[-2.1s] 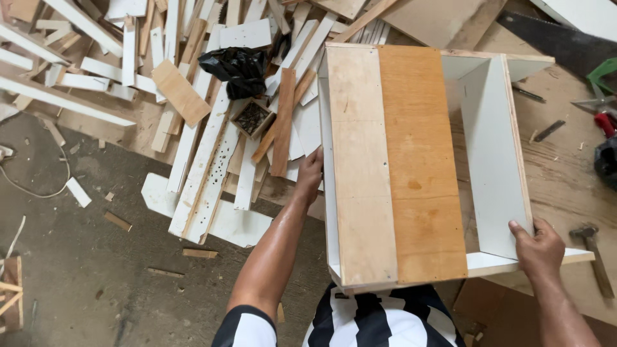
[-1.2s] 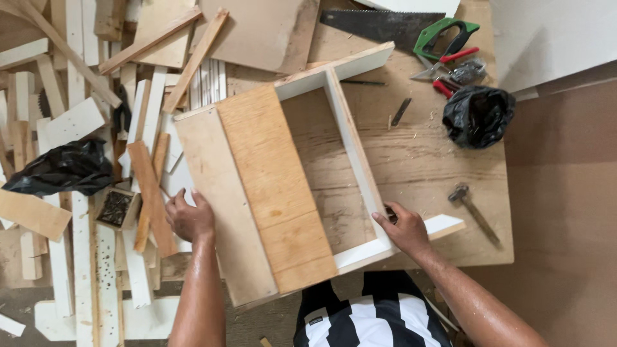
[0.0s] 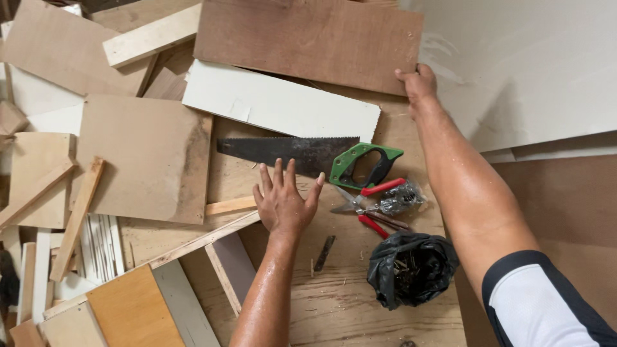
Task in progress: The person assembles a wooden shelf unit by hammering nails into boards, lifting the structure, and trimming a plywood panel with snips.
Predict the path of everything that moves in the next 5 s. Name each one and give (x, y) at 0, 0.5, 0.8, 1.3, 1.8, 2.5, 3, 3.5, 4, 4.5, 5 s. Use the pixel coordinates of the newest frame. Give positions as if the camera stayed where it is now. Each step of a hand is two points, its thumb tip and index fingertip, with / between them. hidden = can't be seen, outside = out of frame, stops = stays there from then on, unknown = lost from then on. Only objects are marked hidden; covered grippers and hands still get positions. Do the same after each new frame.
reddish-brown plywood panel: (308, 40) (303, 47) (260, 160) (251, 185) (241, 225) (125, 281) (104, 295) outside outside outside outside
red-handled snips: (362, 205) (362, 205) (362, 205) (362, 205) (362, 205) (362, 205) (364, 192) (361, 212) outside outside outside
left hand: (321, 181)/(290, 160) (270, 162)/(269, 150) (251, 181)/(254, 166) (287, 264)/(258, 229) (282, 311)/(243, 270) outside/(173, 340) outside outside outside outside outside
right hand: (397, 69)/(405, 62) (378, 111)/(401, 91) (348, 204)/(347, 197) (410, 292)/(402, 259) outside/(379, 338) (368, 232)/(373, 202) (376, 206)/(371, 161) (372, 213)/(378, 197) outside outside outside

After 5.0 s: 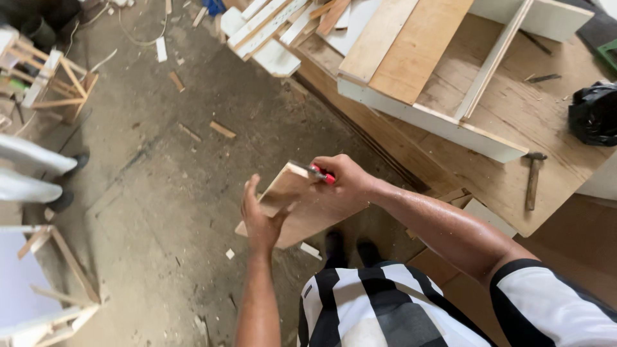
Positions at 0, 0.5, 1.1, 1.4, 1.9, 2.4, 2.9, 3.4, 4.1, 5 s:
reddish-brown plywood panel: (301, 210) (279, 247) (260, 220) (259, 223) (264, 225) (279, 223) (281, 227) (279, 229) (278, 238) (279, 236)
red-handled snips: (316, 173) (299, 158) (304, 142) (308, 147) (319, 155) (330, 145) (334, 147) (329, 157) (317, 161) (332, 155)
left hand: (292, 202)/(263, 181) (264, 217)/(257, 215) (247, 187)/(232, 192) (245, 188)/(233, 195) (248, 191)/(234, 195) (265, 190)/(250, 193) (273, 195)/(258, 198) (275, 197)/(259, 200) (282, 203)/(266, 212) (283, 203)/(267, 209)
right hand: (315, 186)/(316, 175) (301, 185)/(309, 156) (325, 179)/(322, 151) (331, 186)/(329, 158) (334, 183)/(333, 167) (342, 187)/(339, 159) (342, 191)/(339, 164) (336, 198)/(334, 174) (315, 212)/(325, 174) (326, 208)/(340, 165)

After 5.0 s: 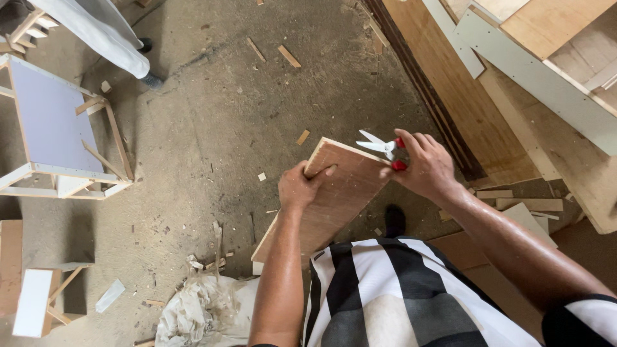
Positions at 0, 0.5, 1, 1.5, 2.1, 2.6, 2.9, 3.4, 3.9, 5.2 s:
reddish-brown plywood panel: (330, 200) (333, 199) (338, 196) (343, 197) (351, 188) (378, 178) (427, 138) outside outside outside
red-handled snips: (389, 148) (400, 165) (422, 167) (423, 170) (438, 152) (448, 150) (518, 114) outside outside outside
left hand: (335, 170)/(319, 172) (335, 168)/(321, 163) (333, 162)/(320, 161) (341, 161)/(327, 158) (346, 148)/(334, 146) (382, 139)/(368, 135) (436, 96)/(414, 96) outside outside outside
right hand: (379, 177)/(400, 132) (393, 189)/(411, 156) (412, 192)/(436, 149) (412, 195)/(438, 152) (422, 177)/(451, 136) (436, 169)/(465, 141) (499, 130)/(536, 110) outside outside outside

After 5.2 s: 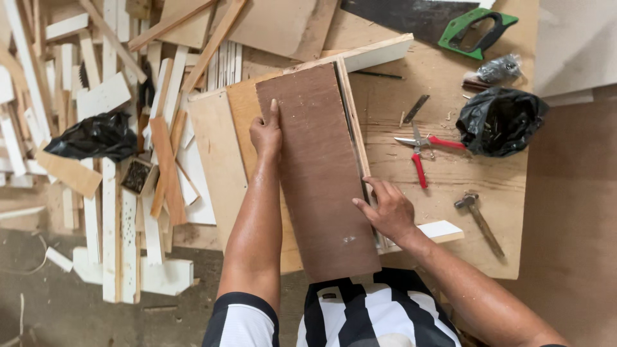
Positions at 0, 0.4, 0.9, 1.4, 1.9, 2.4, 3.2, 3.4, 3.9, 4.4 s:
reddish-brown plywood panel: (320, 173) (324, 169) (326, 166) (330, 161) (330, 160) (334, 166) (341, 170) stops
left hand: (277, 103)/(276, 121) (286, 104)/(276, 110) (298, 112)/(270, 105) (310, 142)/(286, 125) (307, 141)/(289, 124) (310, 118)/(292, 100) (327, 81)/(303, 69) (328, 80)/(306, 64) stops
right hand: (356, 202)/(366, 180) (350, 202)/(357, 182) (352, 201)/(359, 182) (359, 263)/(354, 219) (367, 262)/(351, 230) (372, 266)/(380, 233) (389, 258)/(394, 265) (390, 258)/(393, 265) (387, 259)/(391, 268) (384, 262)/(390, 275)

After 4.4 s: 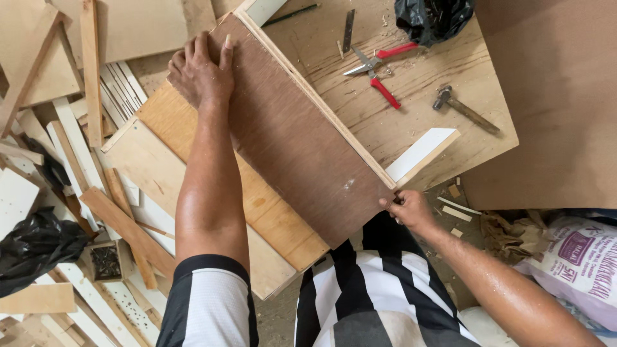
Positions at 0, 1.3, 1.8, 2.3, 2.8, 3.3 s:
reddish-brown plywood panel: (294, 135) (293, 136) (297, 138) (298, 140) (305, 138) (294, 122)
left hand: (231, 42)/(204, 33) (239, 61)/(186, 46) (237, 65)/(187, 55) (234, 62)/(175, 43) (311, 134)/(283, 117) (345, 162)/(313, 148)
right hand: (381, 201)/(392, 210) (392, 212)/(398, 175) (397, 206)/(401, 178) (395, 214)/(392, 183) (396, 213)/(386, 185) (345, 167)/(324, 143)

